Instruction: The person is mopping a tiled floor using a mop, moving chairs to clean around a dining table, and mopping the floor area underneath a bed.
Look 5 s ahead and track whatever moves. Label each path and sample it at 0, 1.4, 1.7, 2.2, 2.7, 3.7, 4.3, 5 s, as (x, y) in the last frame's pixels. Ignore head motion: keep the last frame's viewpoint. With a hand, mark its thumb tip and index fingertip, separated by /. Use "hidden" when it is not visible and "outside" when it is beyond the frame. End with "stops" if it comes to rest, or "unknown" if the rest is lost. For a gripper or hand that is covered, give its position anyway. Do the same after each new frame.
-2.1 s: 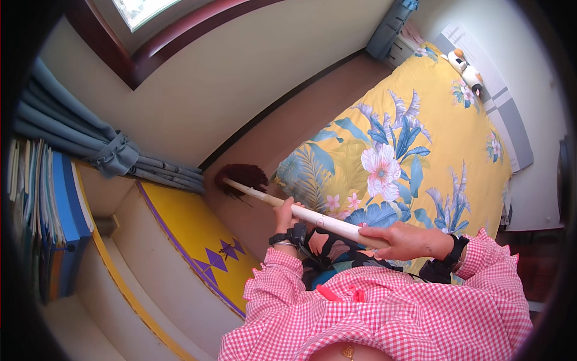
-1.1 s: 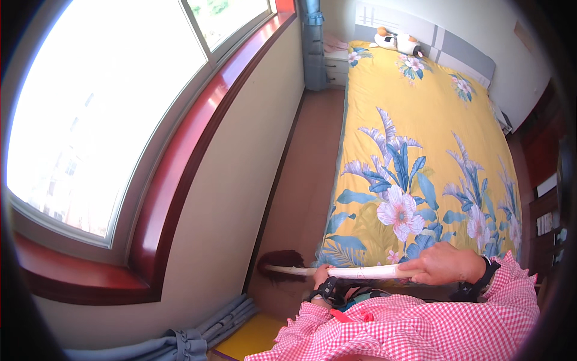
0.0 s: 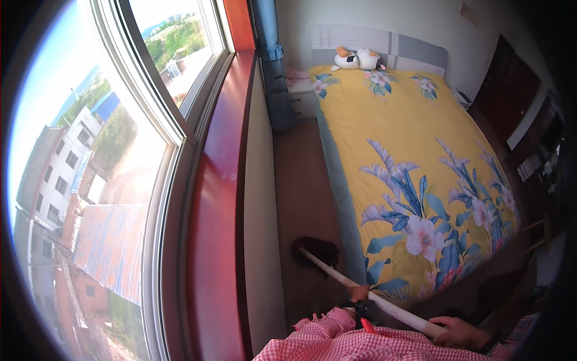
dark red string mop with pale handle: (352, 285) (317, 177) (306, 140) (310, 128) (325, 174) (336, 164) (313, 127) (321, 163)
left hand: (369, 293)/(367, 287) (333, 193)/(324, 197) (321, 153)/(319, 158) (318, 138)/(315, 143) (338, 198)/(332, 201) (344, 184)/(335, 182) (321, 143)/(314, 144) (331, 182)/(324, 184)
right hand: (435, 340)/(432, 322) (385, 196)/(378, 185) (350, 152)/(348, 147) (338, 142)/(338, 138) (380, 212)/(379, 200) (360, 211)/(363, 217) (342, 143)/(342, 151) (387, 182)/(385, 189)

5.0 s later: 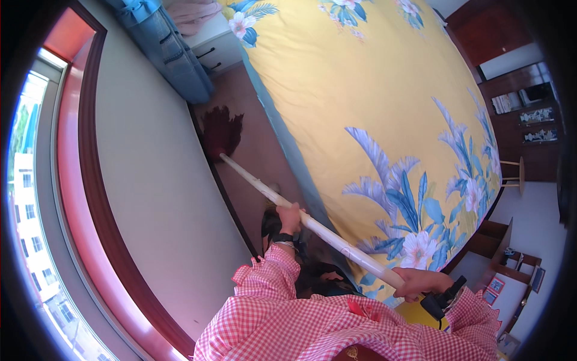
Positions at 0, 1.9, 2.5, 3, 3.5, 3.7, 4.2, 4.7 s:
dark red string mop with pale handle: (281, 201) (336, 277) (367, 330) (348, 308) (320, 286) (332, 297) (363, 330) (365, 346)
left hand: (297, 201)/(288, 201) (342, 270)/(339, 271) (371, 323)/(365, 323) (352, 299)/(343, 297) (323, 264)/(319, 264) (335, 268)/(334, 267) (358, 294)/(357, 291) (357, 316)/(356, 312)
right hand: (397, 295)/(391, 282) outside/(391, 348) outside outside (398, 355)/(398, 338) (432, 346)/(434, 332) (455, 339)/(458, 331) (432, 345)/(430, 339)

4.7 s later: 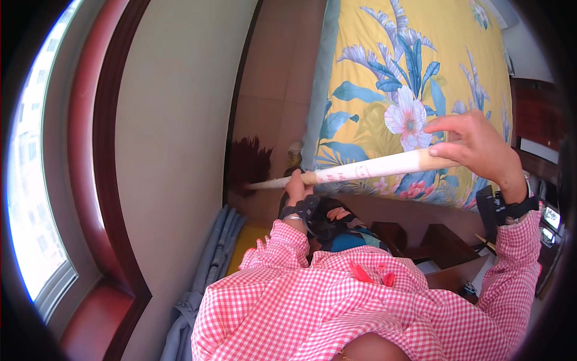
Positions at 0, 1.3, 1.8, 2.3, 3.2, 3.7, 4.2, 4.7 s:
dark red string mop with pale handle: (290, 181) (341, 58) (345, 138) (311, 200) (290, 235) (319, 186) (319, 154) (288, 207)
left hand: (298, 166)/(299, 167) (349, 70)/(353, 73) (349, 112)/(350, 113) (319, 163)/(320, 162) (292, 197)/(294, 195) (334, 148)/(333, 148) (342, 120)/(343, 122) (305, 175)/(307, 173)
right hand: (439, 147)/(434, 132) (541, 99)/(538, 80) (540, 147)/(538, 141) (491, 201)/(492, 196) (403, 216)/(411, 203) (515, 230)/(523, 228) (548, 144)/(554, 152) (444, 153)/(455, 152)

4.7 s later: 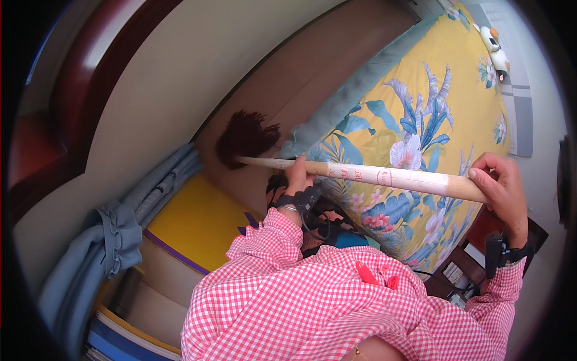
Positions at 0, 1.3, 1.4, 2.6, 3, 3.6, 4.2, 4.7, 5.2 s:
dark red string mop with pale handle: (290, 165) (317, 223) (313, 225) (372, 241) (387, 249) (353, 240) (340, 260) (377, 279) (389, 286)
left hand: (303, 152)/(303, 153) (319, 164)/(321, 163) (317, 170)/(318, 168) (371, 220)/(366, 218) (385, 233)/(375, 233) (349, 217)/(339, 217) (325, 225)/(325, 224) (360, 247)/(360, 244) (375, 255)/(374, 252)
right hand: (475, 172)/(478, 177) (493, 255)/(493, 248) (488, 250)/(488, 243) (454, 291)/(454, 286) (457, 294)/(456, 293) (442, 282)/(440, 277) (431, 289)/(431, 283) (449, 295)/(451, 288) (452, 300)/(454, 293)

